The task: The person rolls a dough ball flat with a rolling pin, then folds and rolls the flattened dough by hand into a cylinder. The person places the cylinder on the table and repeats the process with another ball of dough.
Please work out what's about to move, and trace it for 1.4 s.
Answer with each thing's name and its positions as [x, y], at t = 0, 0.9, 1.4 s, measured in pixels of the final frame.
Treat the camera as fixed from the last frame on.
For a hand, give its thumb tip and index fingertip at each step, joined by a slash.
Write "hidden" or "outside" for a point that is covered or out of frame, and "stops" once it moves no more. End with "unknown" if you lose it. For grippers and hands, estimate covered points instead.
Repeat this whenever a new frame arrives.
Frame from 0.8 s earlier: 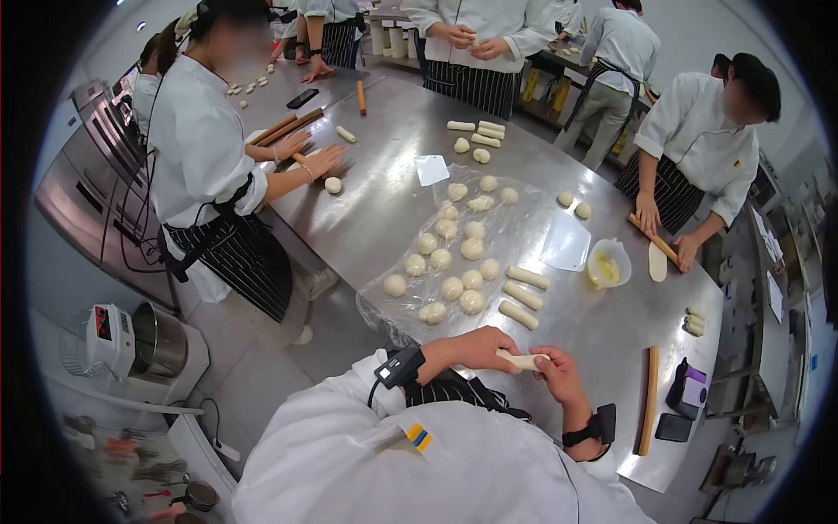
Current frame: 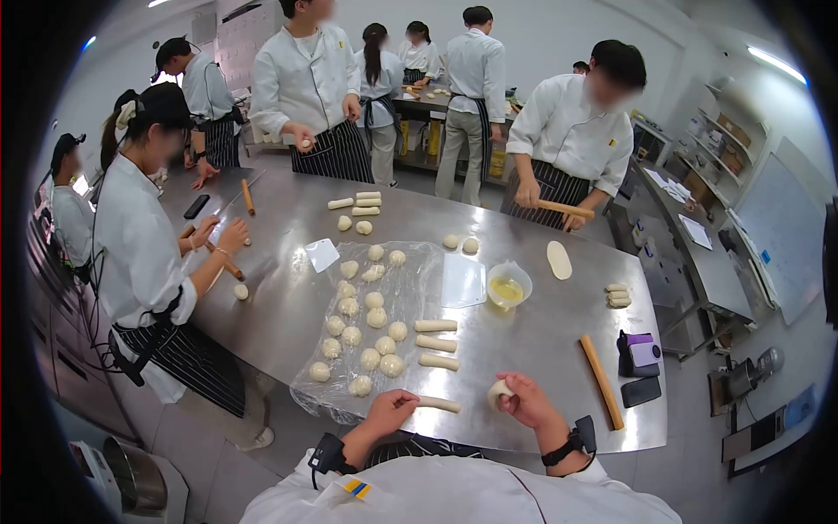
round dough ball: [500, 393] [545, 400] hidden
left hand: [417, 405]/[417, 401] [452, 410]/[444, 392] [446, 408]/[447, 401]
right hand: [507, 379]/[495, 379] [544, 395]/[543, 391] [536, 397]/[534, 395]

